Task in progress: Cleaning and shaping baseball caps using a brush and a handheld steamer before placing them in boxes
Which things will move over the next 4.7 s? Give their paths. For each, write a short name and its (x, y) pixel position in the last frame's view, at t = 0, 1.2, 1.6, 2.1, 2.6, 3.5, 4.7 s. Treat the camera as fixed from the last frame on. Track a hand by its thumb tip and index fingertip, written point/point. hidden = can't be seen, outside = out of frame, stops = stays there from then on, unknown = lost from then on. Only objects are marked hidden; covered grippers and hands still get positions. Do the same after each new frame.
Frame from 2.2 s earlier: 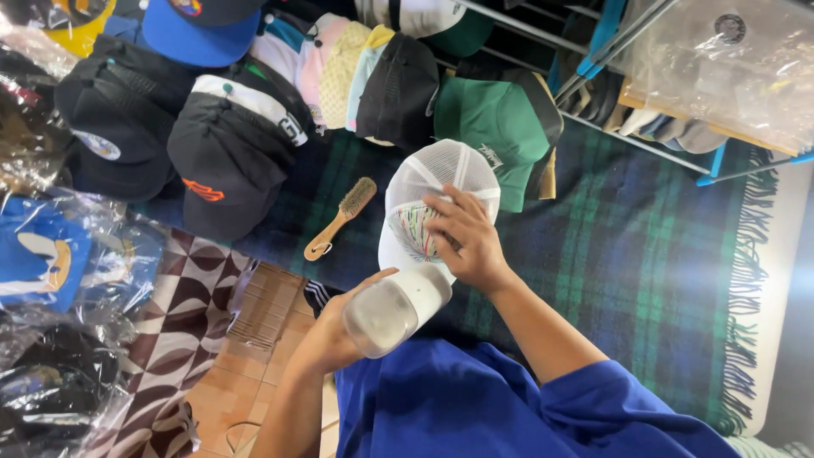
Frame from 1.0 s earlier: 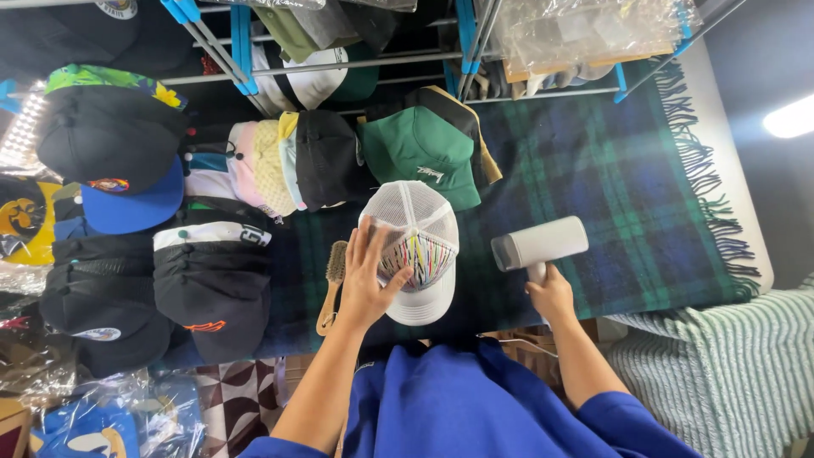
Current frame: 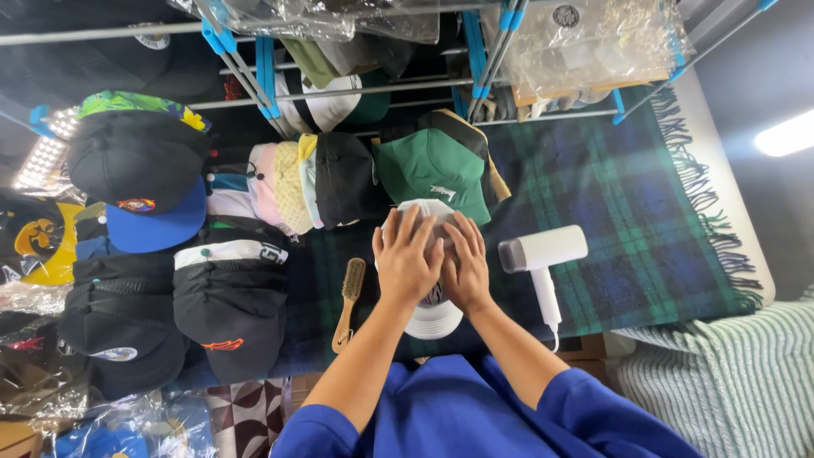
left hand: (440, 241)/(434, 217) (425, 238)/(426, 214) (424, 238)/(424, 213) (431, 238)/(423, 213) (424, 239)/(412, 212) (407, 233)/(392, 213) (383, 243)/(384, 223)
right hand: (445, 251)/(447, 225) (442, 231)/(437, 208) (443, 230)/(437, 208) (439, 233)/(437, 208) (439, 234)/(437, 210) (448, 228)/(442, 208) (472, 233)/(464, 214)

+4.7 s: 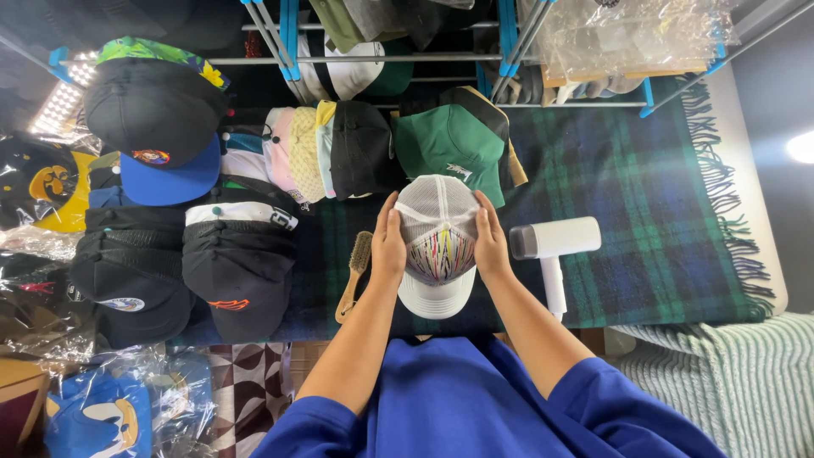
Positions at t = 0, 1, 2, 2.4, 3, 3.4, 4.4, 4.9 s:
white mesh cap with colorful streaks: (438, 244) (501, 271) (447, 270) (445, 275) (447, 270) (454, 284) (356, 331) (260, 299)
left hand: (394, 214)/(397, 194) (438, 286)/(428, 273) (401, 248)/(398, 245) (389, 250)/(402, 259) (406, 255)/(407, 266) (401, 272)/(418, 274) (296, 340)/(320, 332) (209, 310)/(204, 296)
right hand: (485, 211)/(479, 192) (560, 231)/(555, 216) (499, 232)/(493, 235) (515, 234)/(487, 245) (498, 227)/(467, 240) (501, 230)/(459, 255) (392, 304)/(379, 292) (296, 299)/(309, 280)

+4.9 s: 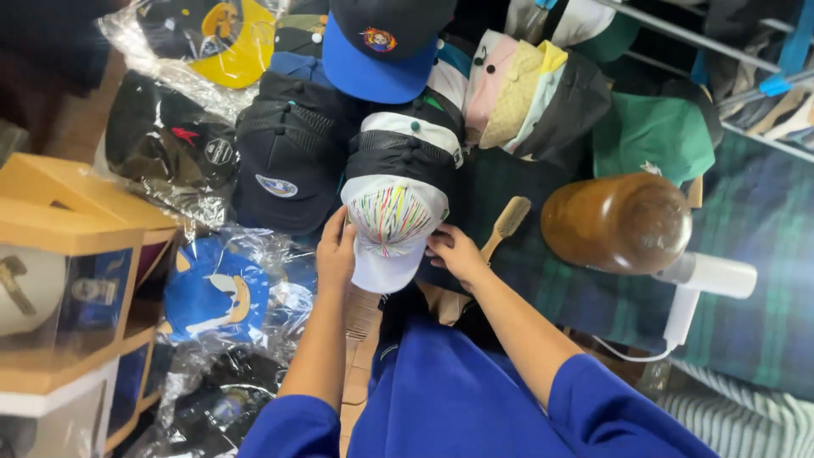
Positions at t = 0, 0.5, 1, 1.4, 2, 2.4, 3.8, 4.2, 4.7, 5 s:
stack of bucket hats with a green one on top: (654, 134) (654, 134) (654, 134) (654, 134) (654, 134) (654, 134) (637, 141) (675, 148) (640, 160) (660, 154)
left hand: (351, 225)/(345, 207) (345, 216)/(344, 201) (332, 185)/(341, 184) (334, 188)/(329, 174) (632, 235)/(649, 237) (687, 247)/(689, 239) (709, 209)/(710, 208) stops
right hand: (427, 241)/(436, 225) (420, 235)/(433, 222) (431, 225)/(443, 208) (437, 227)/(452, 208) (687, 302)/(681, 282) (693, 299)/(685, 278) (675, 145)/(701, 142) (704, 158)/(745, 180) (678, 168)/(693, 175) (692, 153)/(726, 166)

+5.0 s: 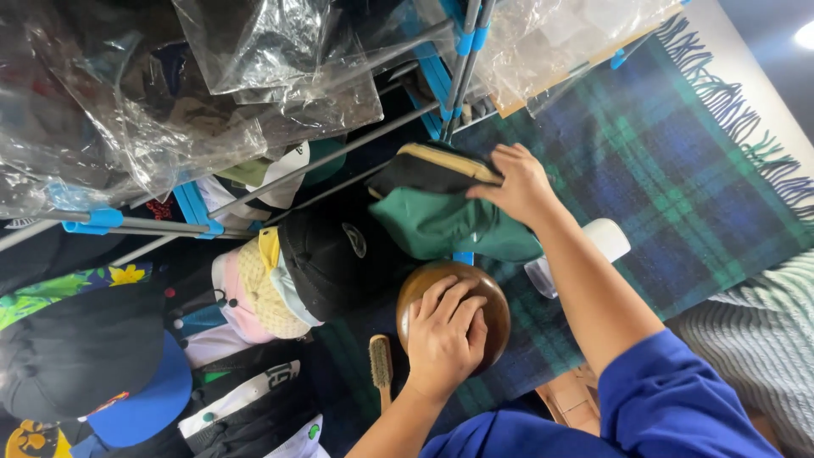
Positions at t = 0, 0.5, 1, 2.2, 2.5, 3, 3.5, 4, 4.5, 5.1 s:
stack of bucket hats with a green one on top: (448, 206) (451, 190) stops
nested stack of assorted caps: outside outside outside outside outside outside (807, 266) (700, 186) (721, 156) (619, 167)
green camouflage cap: outside outside outside outside outside outside (780, 370) (702, 283) (742, 234) (630, 239)
left hand: (478, 309)/(482, 302) (479, 301)/(489, 295) outside outside outside outside (715, 245)/(700, 248) (589, 182)/(585, 177) (617, 165)/(616, 170) (514, 198)/(516, 195)
right hand: (465, 193)/(501, 180) (551, 333)/(551, 294) outside/(812, 442) outside outside outside (746, 401)/(790, 358) (679, 313)/(699, 294) (727, 269)/(745, 252) (671, 273)/(657, 236)

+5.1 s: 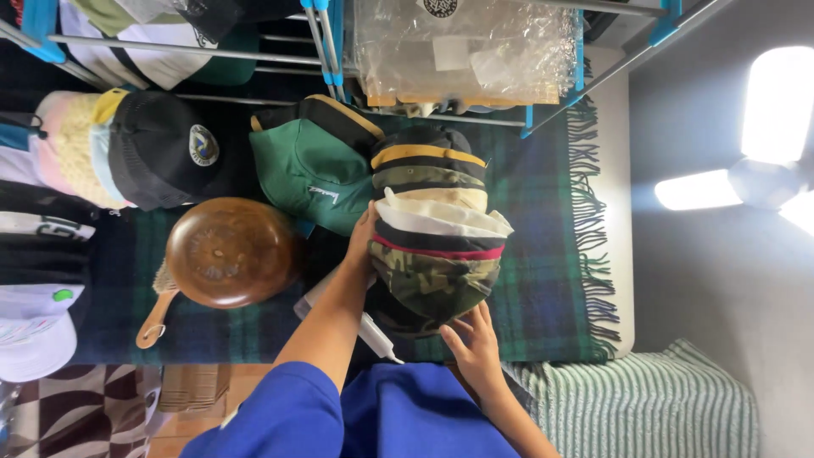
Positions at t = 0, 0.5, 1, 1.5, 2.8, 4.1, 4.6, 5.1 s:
white handheld steamer: (333, 299) (333, 299) (337, 298) (341, 291) (341, 291) (357, 282) (351, 300) (307, 303)
nested stack of assorted caps: (435, 210) (441, 223) (433, 222) (432, 238) stops
green camouflage cap: (434, 282) (435, 292) (429, 289) (440, 300) (262, 271) (255, 261) (253, 264) (240, 269)
left hand: (370, 201)/(385, 205) (390, 236)/(394, 222) (379, 307)/(373, 290) (380, 325)/(382, 287) (250, 193)/(256, 186) (243, 313)/(204, 279) (206, 311)/(188, 275) (206, 284)/(203, 237)
right hand: (442, 324)/(454, 291) (457, 320)/(472, 292) (454, 307)/(463, 283) (464, 322)/(465, 319) (316, 304)/(318, 302) (356, 323)/(370, 296) (368, 332)/(377, 306) (281, 246)/(286, 253)

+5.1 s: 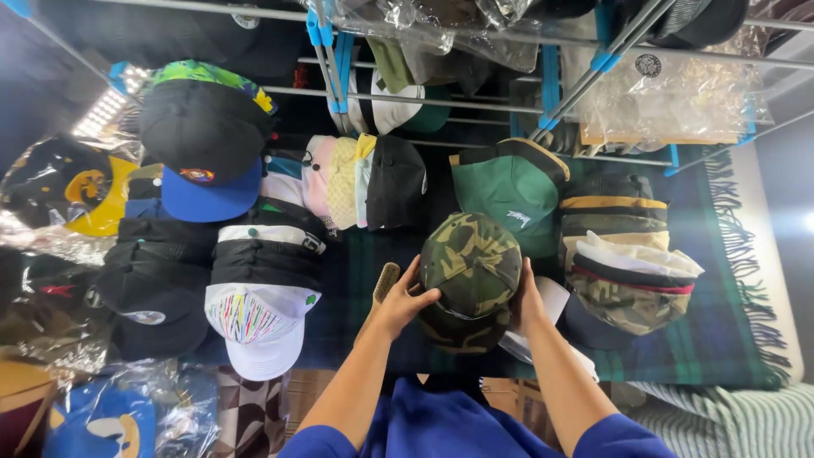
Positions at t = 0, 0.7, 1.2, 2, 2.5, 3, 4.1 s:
green camouflage cap: (469, 280) (441, 284) stops
wooden-handled brush: (380, 295) (376, 294) (355, 251) (400, 213) (372, 300) (382, 269) (383, 221)
left hand: (446, 292)/(420, 255) (377, 286)/(368, 271) (352, 284)/(339, 246) (400, 219)/(403, 203) (371, 304)/(370, 287) (381, 287)/(373, 263) (381, 241)/(383, 217)
right hand: (525, 256)/(495, 268) (503, 260)/(503, 246) (447, 228)/(445, 213) (467, 226)/(454, 216) (464, 225)/(452, 214) (465, 226)/(453, 216) (470, 229)/(454, 218)

